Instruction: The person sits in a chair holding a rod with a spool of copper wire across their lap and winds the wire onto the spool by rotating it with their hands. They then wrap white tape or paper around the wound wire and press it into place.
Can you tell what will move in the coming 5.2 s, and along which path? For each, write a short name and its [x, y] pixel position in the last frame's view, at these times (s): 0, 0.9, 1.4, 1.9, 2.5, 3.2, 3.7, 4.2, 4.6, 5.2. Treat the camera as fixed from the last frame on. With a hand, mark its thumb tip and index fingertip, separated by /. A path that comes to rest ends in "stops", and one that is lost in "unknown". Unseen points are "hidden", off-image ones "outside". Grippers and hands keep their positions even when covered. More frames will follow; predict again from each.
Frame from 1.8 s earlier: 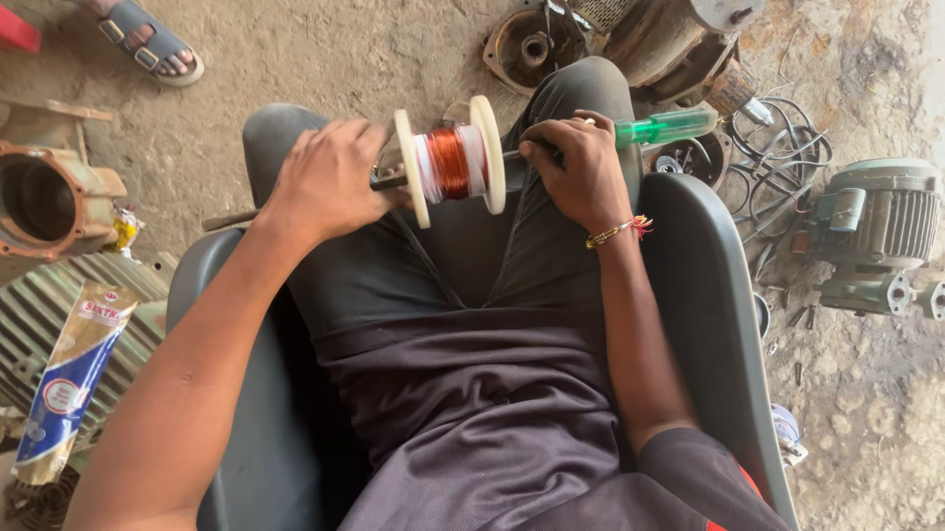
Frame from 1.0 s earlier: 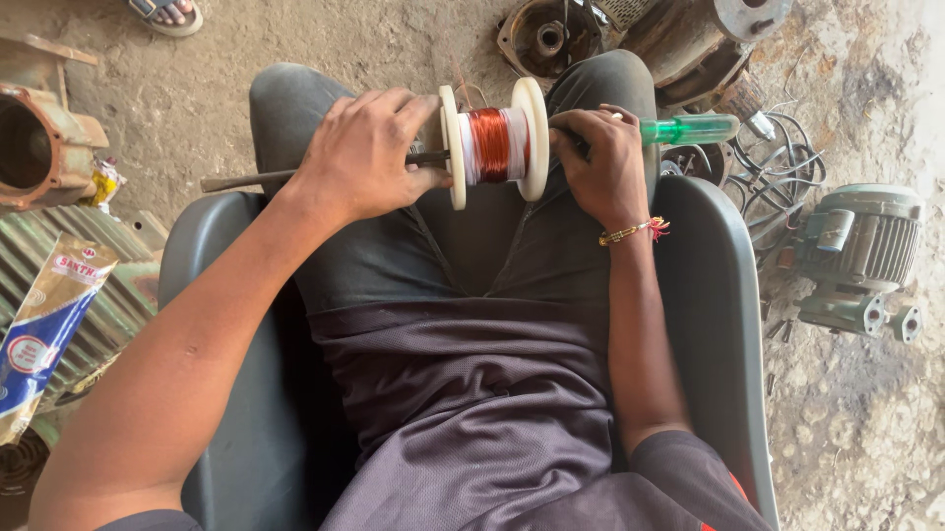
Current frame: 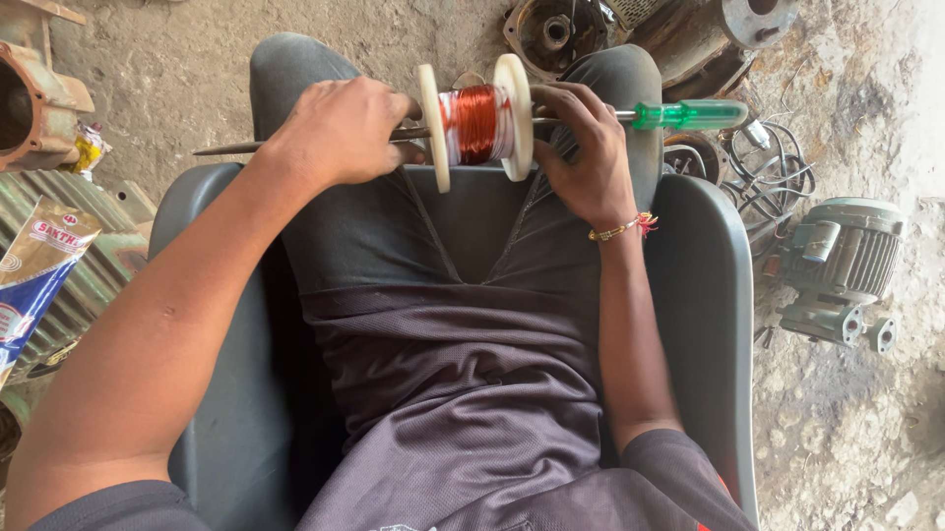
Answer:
white spool of copper wire: [475, 124] [476, 119] [477, 119] [478, 120] [481, 118] [484, 117] [489, 114] [488, 115] [487, 103] [484, 110]
left hand: [412, 155]/[402, 116] [419, 137]/[419, 84] [417, 129]/[412, 74] [413, 124]/[412, 83] [414, 123]/[418, 86] [415, 121]/[424, 91] [420, 129]/[425, 83] [403, 149]/[383, 126] [403, 143]/[390, 123] [396, 126]/[392, 116]
right hand: [537, 148]/[533, 88] [534, 139]/[532, 82] [542, 127]/[533, 79] [546, 125]/[535, 78] [549, 122]/[538, 74] [549, 122]/[542, 71] [549, 127]/[556, 61] [557, 107]/[572, 59] [519, 61]/[524, 38] [555, 202]/[565, 191]

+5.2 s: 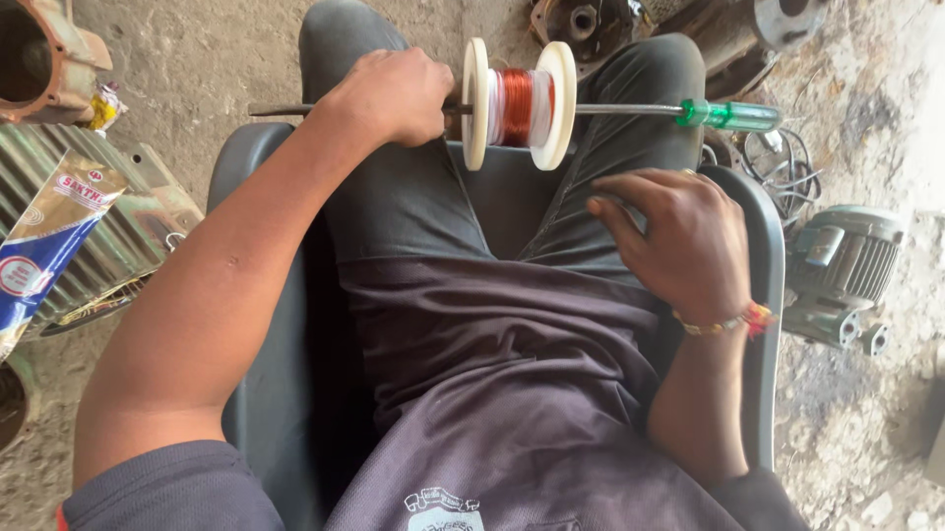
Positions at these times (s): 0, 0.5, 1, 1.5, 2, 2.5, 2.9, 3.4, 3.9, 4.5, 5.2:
white spool of copper wire: [517, 106] [493, 110] [486, 111] [491, 101] [486, 107] [471, 101] [478, 104] [474, 100] [478, 103] [476, 105] [500, 101]
long green-handled screwdriver: [582, 109] [560, 113] [553, 115] [557, 102] [553, 108] [542, 101] [546, 105] [542, 104] [548, 106] [547, 107] [567, 100]
left hand: [430, 116]/[425, 106] [424, 131]/[406, 107] [419, 132]/[396, 114] [422, 131]/[403, 114] [405, 118]/[401, 108] [403, 119]/[392, 98] [397, 120]/[403, 106] [396, 111]/[396, 99] [396, 111]/[410, 104] [403, 113]/[392, 99] [417, 100]/[419, 91]
right hand: [593, 203]/[602, 193] [584, 199]/[588, 195] [563, 203]/[567, 201] [567, 190]/[570, 186] [521, 134]/[530, 49] [483, 242]/[516, 245] [511, 149]/[537, 87] [547, 220]/[559, 224] [513, 147]/[536, 82] [469, 286]/[511, 294] [516, 369]/[524, 362]

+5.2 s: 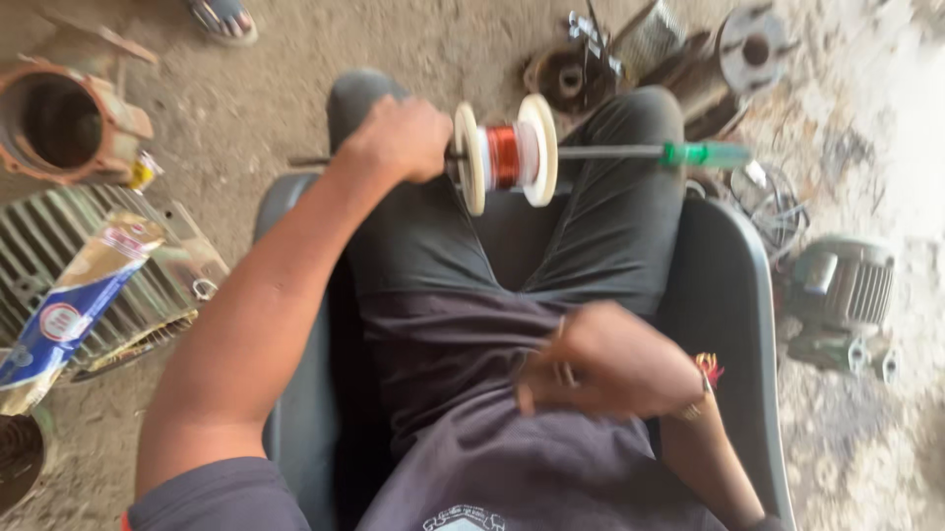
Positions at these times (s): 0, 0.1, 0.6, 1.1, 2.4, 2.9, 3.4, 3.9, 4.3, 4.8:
long green-handled screwdriver: [565, 152] [561, 149] [578, 154] [556, 154] [557, 172] stops
left hand: [431, 156]/[432, 148] [427, 156]/[428, 146] [436, 164]/[438, 152] [440, 166]/[432, 150] [426, 178]/[433, 163] stops
right hand: [533, 398]/[540, 392] [537, 293]/[535, 284] [577, 358]/[571, 338] [539, 181]/[535, 100] [578, 353]/[587, 348] [549, 336]/[562, 333] [546, 320]/[561, 320] [543, 322]/[561, 320] [542, 320]/[557, 315] [541, 320]/[554, 316]

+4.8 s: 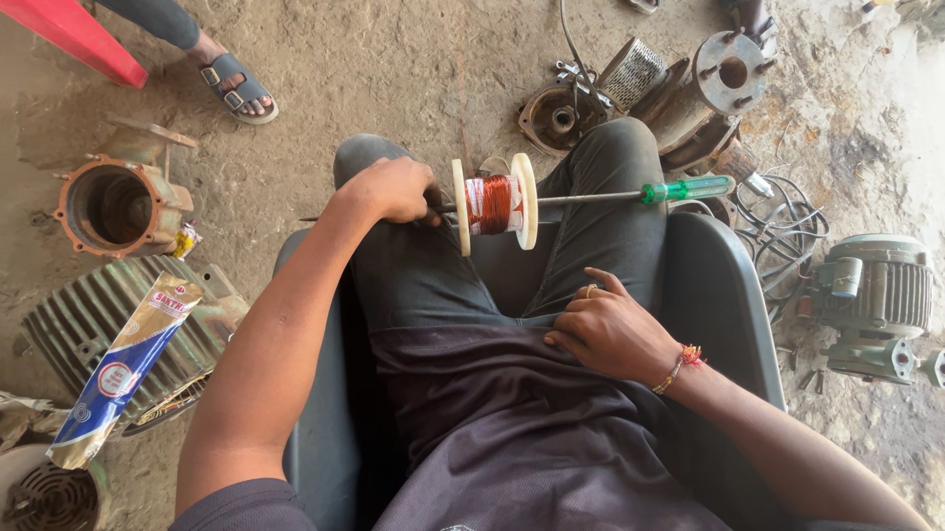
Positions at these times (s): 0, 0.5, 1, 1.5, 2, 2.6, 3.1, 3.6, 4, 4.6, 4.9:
white spool of copper wire: [493, 204] [493, 201] [493, 203] [493, 194] [492, 192] [493, 187] [484, 188] [479, 183] [485, 180] stops
long green-handled screwdriver: [546, 201] [546, 200] [545, 200] [546, 191] [546, 188] [547, 185] [537, 185] [532, 182] [535, 181] stops
left hand: [433, 222]/[437, 206] [433, 221]/[436, 205] [435, 221]/[433, 203] [435, 211]/[436, 200] [434, 198]/[429, 190] [427, 194]/[441, 186] [438, 211]/[430, 199] [438, 191]/[427, 195] stops
right hand: [549, 342]/[563, 337] [550, 340]/[561, 334] [550, 340]/[562, 334] [552, 340]/[562, 333] [551, 336]/[562, 331] [558, 308]/[565, 297] [548, 198]/[555, 168] [534, 190]/[559, 187] [539, 184]/[562, 186] stops

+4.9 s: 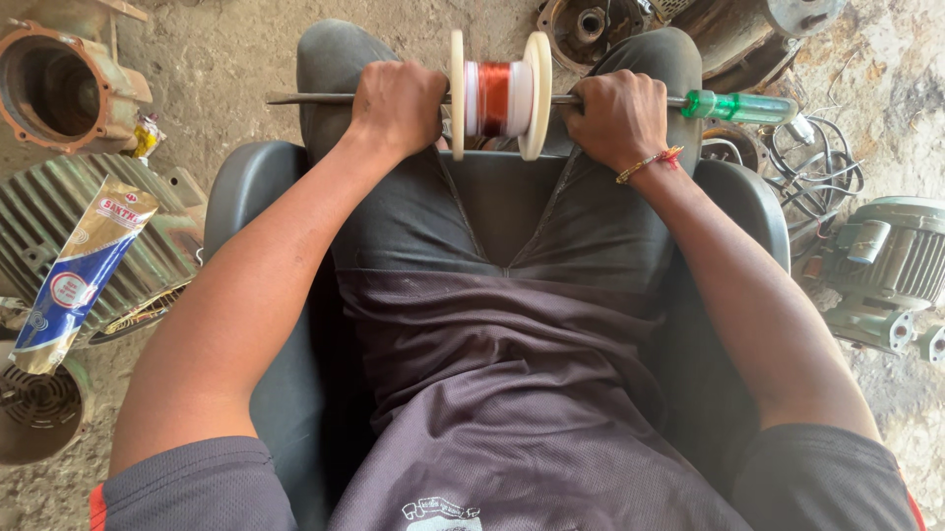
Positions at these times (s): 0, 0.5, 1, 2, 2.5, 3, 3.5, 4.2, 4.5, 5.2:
white spool of copper wire: [499, 97] [499, 95] [503, 92] [495, 73] stops
long green-handled screwdriver: [558, 100] [559, 100] [564, 99] [555, 79] [552, 74] [553, 74] [551, 75] [558, 69] stops
left hand: [429, 106]/[426, 106] [429, 105]/[429, 106] [424, 99]/[427, 108] [441, 78]/[449, 70] stops
right hand: [564, 105]/[586, 109] [564, 106]/[588, 109] [570, 105]/[589, 109] [554, 84]/[574, 82] [550, 74]/[568, 75] [550, 78]/[570, 75] stops

